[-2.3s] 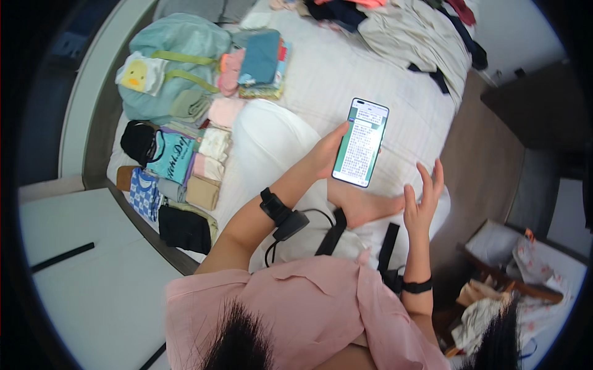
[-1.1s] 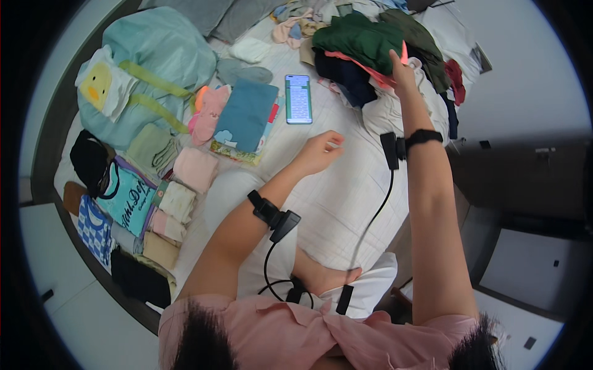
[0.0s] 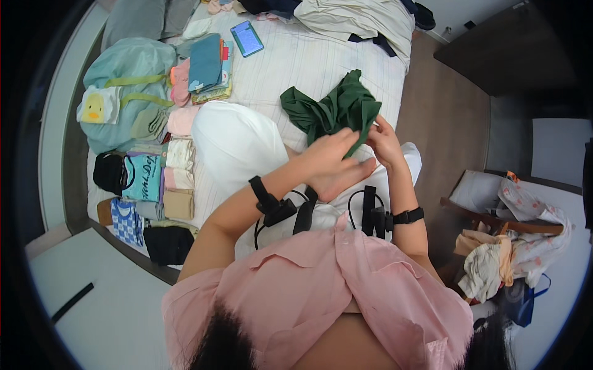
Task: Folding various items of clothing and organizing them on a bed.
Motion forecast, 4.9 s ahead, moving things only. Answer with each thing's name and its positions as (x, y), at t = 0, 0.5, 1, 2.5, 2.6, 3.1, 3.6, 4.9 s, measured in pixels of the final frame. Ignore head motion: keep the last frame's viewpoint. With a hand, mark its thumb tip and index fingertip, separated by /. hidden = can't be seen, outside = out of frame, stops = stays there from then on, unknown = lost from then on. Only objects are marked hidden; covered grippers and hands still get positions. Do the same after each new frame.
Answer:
dark green T-shirt: (334, 111) (324, 114) (328, 115) (304, 107) (309, 109) (316, 109) (332, 114) (359, 90)
left hand: (353, 159)/(360, 140) (319, 155)/(327, 143) (301, 127)/(306, 119) (284, 115)/(282, 115) (285, 107)/(288, 111) (274, 111)/(280, 109) (240, 87)/(266, 81) (145, 60)/(163, 46)
right hand: (366, 132)/(362, 114) (358, 137)/(373, 116) (369, 144)/(368, 146) (331, 157)/(329, 147) (346, 143)/(345, 140) (419, 107)/(418, 105) (426, 130)/(414, 117) (526, 77)/(513, 67)

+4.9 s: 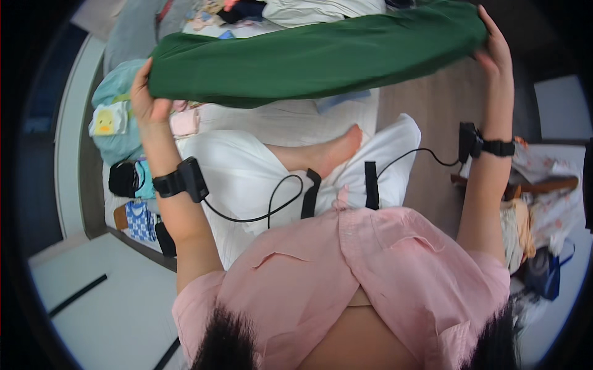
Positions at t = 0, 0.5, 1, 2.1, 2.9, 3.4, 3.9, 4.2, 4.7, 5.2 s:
dark green T-shirt: (315, 60) (292, 49) (243, 74) (284, 127) (295, 86) (307, 119) (309, 117) (316, 113) (328, 48) (284, 40)
small gray-blue garment: (339, 100) (339, 100) (339, 100) outside outside outside outside outside hidden hidden
left hand: (146, 65)/(158, 53) (72, 50)/(84, 34) (81, 33)/(100, 19) (256, 117)/(259, 105) (169, 95)/(175, 86) (197, 134)/(204, 130) (232, 126)/(229, 126) (256, 131)/(257, 131) (163, 63)/(170, 59) (77, 107)/(81, 96)

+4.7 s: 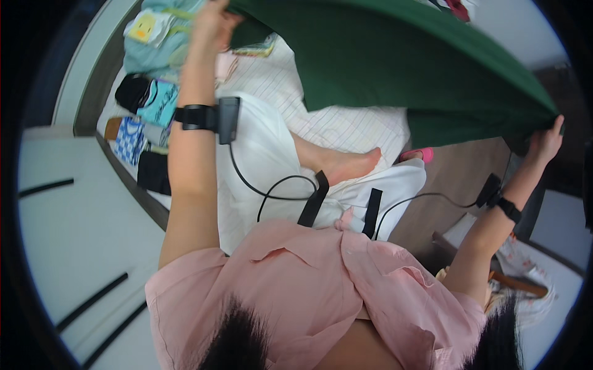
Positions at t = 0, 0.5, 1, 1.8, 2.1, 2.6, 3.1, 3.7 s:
dark green T-shirt: (398, 65) (374, 35) (352, 83) (350, 85) (358, 84) (354, 94) (343, 105) (344, 108)
left hand: outside outside outside (279, 72)/(267, 67) (288, 92)/(283, 93) (263, 104)/(263, 108) (254, 153)/(256, 148) (252, 164)/(257, 133)
right hand: (560, 118)/(552, 109) (572, 160)/(563, 142) (514, 94)/(504, 96) (431, 103)/(420, 107) (418, 131)/(412, 133) (432, 161)/(429, 160) (426, 179)/(425, 179) (432, 177)/(428, 175)

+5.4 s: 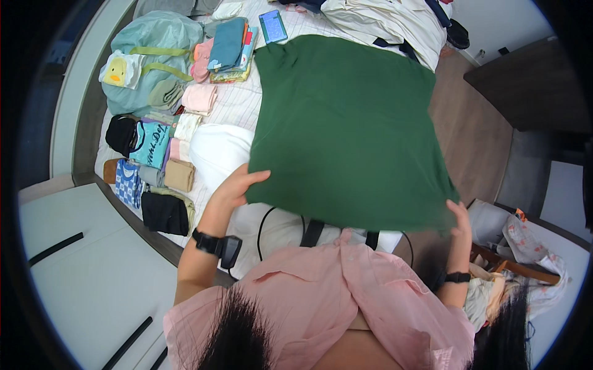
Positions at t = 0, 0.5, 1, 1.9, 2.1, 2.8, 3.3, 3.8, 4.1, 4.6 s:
dark green T-shirt: (345, 134) (294, 55) (304, 98) (341, 99) (339, 95) (341, 100) (345, 104) (351, 117) (357, 110) (350, 91)
left hand: (267, 167)/(276, 159) (98, 121)/(91, 110) (251, 210)/(261, 173) (382, 176)/(384, 184) (365, 172)/(364, 174) (277, 134)/(277, 117) (260, 129)/(268, 130) (258, 153)/(265, 142) (257, 119)/(265, 112) (277, 54)/(275, 48)

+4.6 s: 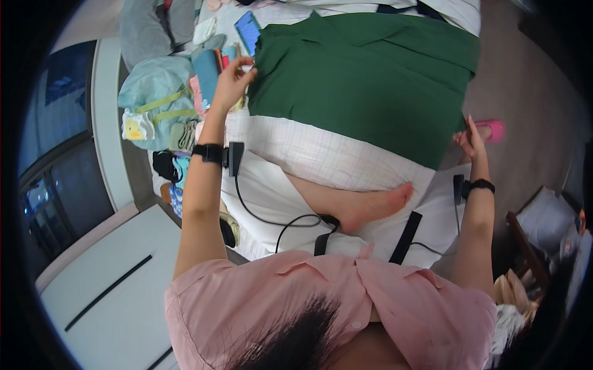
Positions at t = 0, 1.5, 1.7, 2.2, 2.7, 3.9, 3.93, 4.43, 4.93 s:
dark green T-shirt: (361, 81) (368, 86) (369, 93) (354, 101) (364, 93) (342, 90) (341, 89) (315, 98) (311, 107)
left hand: (254, 72)/(251, 64) (235, 114)/(241, 109) (219, 109)/(228, 103) (234, 127)/(235, 127) (298, 109)/(299, 94) (253, 119)/(247, 109) (255, 119)/(247, 108) (248, 115)/(243, 113) (273, 133)/(266, 120)
right hand: (467, 117)/(459, 117) (457, 152)/(456, 150) (480, 159)/(476, 158) (482, 169)/(481, 173) (464, 163)/(464, 165) (344, 69)/(343, 57) (326, 69)/(325, 52) (288, 69)/(287, 63) (350, 183)/(341, 177)

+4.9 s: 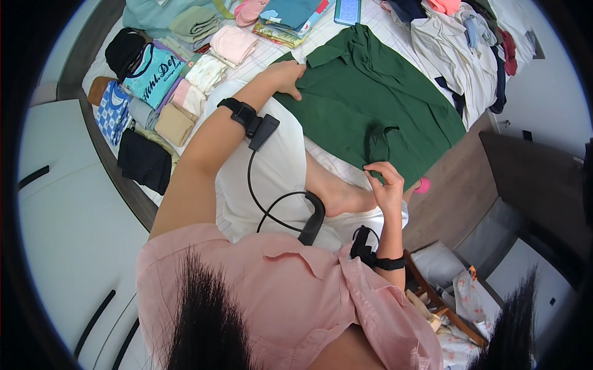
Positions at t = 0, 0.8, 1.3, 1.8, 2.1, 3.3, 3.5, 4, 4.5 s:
dark green T-shirt: (371, 102) (362, 95) (363, 98) (357, 96) (364, 100) (375, 105) (374, 105) (377, 104) (383, 110)
left hand: (296, 93)/(298, 77) (292, 92)/(296, 78) (287, 69)/(283, 64) (283, 71)/(281, 66) (280, 67)/(279, 62) (341, 129)/(357, 128) (336, 142)/(362, 142) (336, 143)/(366, 146) (366, 130)/(380, 126)
right hand: (370, 175)/(369, 168) (407, 59)/(411, 53) (404, 98)/(411, 92) (396, 50)/(396, 48) (407, 84)/(409, 80) (392, 135)/(393, 134) (397, 111)/(405, 114) (395, 114)/(397, 109) (369, 152)/(372, 158)

